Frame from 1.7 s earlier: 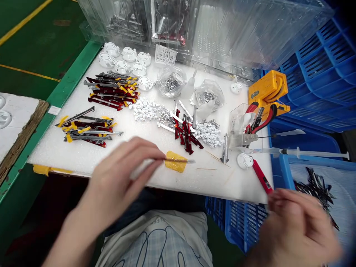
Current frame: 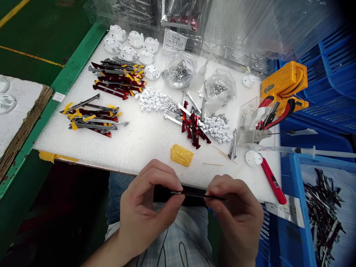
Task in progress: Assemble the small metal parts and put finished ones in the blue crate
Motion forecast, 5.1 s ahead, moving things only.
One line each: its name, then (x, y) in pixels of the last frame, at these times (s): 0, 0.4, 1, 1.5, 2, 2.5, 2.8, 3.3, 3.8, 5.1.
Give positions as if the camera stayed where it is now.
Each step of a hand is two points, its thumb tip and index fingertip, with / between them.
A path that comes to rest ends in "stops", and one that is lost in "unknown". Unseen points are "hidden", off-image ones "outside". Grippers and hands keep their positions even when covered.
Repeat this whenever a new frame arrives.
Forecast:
slim red and silver metal part: (198, 195) (204, 199) (205, 198) (201, 198) (197, 200) (189, 198) (173, 180) (172, 178) (174, 179) (174, 178)
wooden toothpick: (213, 165) (213, 165) (213, 165) (213, 165) (213, 165) (213, 165) (213, 165) (208, 162) (192, 155) (192, 175)
left hand: (184, 185)/(184, 196) (200, 196)/(204, 199) (195, 191)/(199, 197) (203, 195)/(207, 196) (200, 192)/(205, 203) (189, 188)/(199, 201) (174, 179)/(184, 186) (172, 176)/(179, 183) (173, 175)/(179, 183) (176, 174)/(181, 181)
right hand: (207, 194)/(207, 195) (197, 198)/(201, 199) (210, 199)/(215, 200) (206, 196)/(209, 204) (202, 199)/(205, 203) (218, 182)/(218, 186) (217, 164)/(213, 165) (208, 160)/(205, 165) (190, 154)/(184, 158) (193, 173)/(190, 176)

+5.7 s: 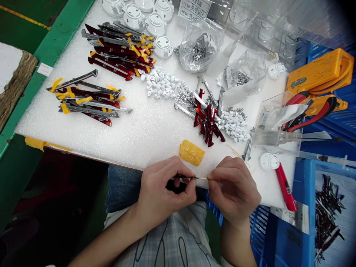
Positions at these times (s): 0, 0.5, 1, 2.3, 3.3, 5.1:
slim red and silver metal part: (184, 178) (183, 178) (182, 178) (183, 176) (182, 177) (203, 211)
wooden toothpick: (206, 179) (207, 179) (211, 178) (228, 162) stops
long thin metal rod: (296, 138) (296, 138) (296, 138) hidden (232, 177) (303, 137)
left hand: (184, 174)/(191, 184) (183, 174)/(191, 184) (182, 174)/(189, 183) (183, 175)/(191, 184) (182, 175)/(190, 184) (206, 200)/(214, 220)
right hand: (207, 174)/(205, 181) (207, 174)/(206, 180) (212, 172)/(211, 178) unknown

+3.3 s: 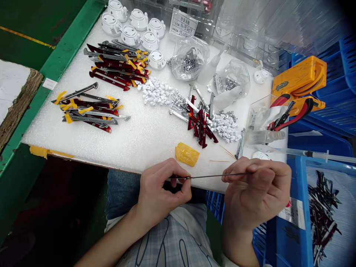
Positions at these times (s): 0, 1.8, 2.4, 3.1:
slim red and silver metal part: (178, 177) (196, 206) (202, 206) (206, 207)
long thin metal rod: (224, 175) (286, 135) stops
left hand: (178, 176)/(186, 184) (199, 196)/(206, 213) (214, 197)/(213, 211) (219, 205)/(218, 210)

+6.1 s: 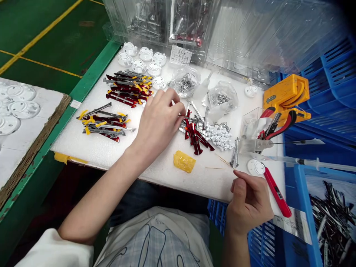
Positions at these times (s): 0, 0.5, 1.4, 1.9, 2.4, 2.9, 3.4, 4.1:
slim red and silver metal part: (182, 119) (208, 182) (198, 200) (200, 197) (201, 197) (201, 198) (198, 204) (196, 202)
left hand: (177, 112)/(184, 117) (200, 183)/(201, 190) (207, 198)/(204, 205) (192, 191)/(191, 201) (194, 197)/(197, 194) (192, 192)/(196, 198) (201, 199)/(203, 209) (200, 197)/(201, 206)
right hand: (236, 176)/(230, 173) (203, 184)/(200, 175) (194, 196)/(190, 197) (199, 199)/(201, 197) (197, 197)/(194, 196) (204, 200)/(205, 200) (199, 201)/(200, 201) (201, 201)/(203, 205)

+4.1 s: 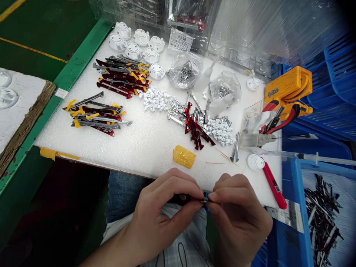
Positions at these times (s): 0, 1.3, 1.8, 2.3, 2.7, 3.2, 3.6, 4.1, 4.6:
slim red and silver metal part: hidden hidden (196, 134) (216, 161) (209, 189) (206, 196) (200, 191) (201, 193) (203, 198)
left hand: (203, 194)/(205, 204) (178, 153)/(187, 157) (193, 127)/(194, 136) (208, 154)/(214, 163) (206, 189)/(208, 193) (214, 194)/(215, 199) (207, 188)/(206, 194) (205, 187)/(208, 194) (209, 194)/(211, 202)

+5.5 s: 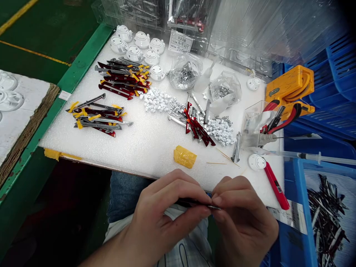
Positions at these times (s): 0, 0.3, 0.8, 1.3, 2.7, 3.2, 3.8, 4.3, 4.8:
slim red and silver metal part: (200, 204) (200, 201) (200, 187) (208, 197) hidden hidden hidden hidden hidden
slim red and silver metal part: hidden hidden hidden hidden hidden (202, 136) (207, 177) (204, 194) (203, 195)
left hand: (215, 202)/(211, 209) (214, 200)/(213, 208) (193, 183)/(192, 190) (197, 195)/(202, 186) (187, 160)/(195, 163) (199, 129)/(199, 135) (209, 175)/(212, 184) (203, 191)/(209, 196) (210, 190)/(212, 196)
right hand: (206, 205)/(210, 208) (207, 202)/(209, 206) (211, 192)/(214, 176) (204, 196)/(204, 196) unknown

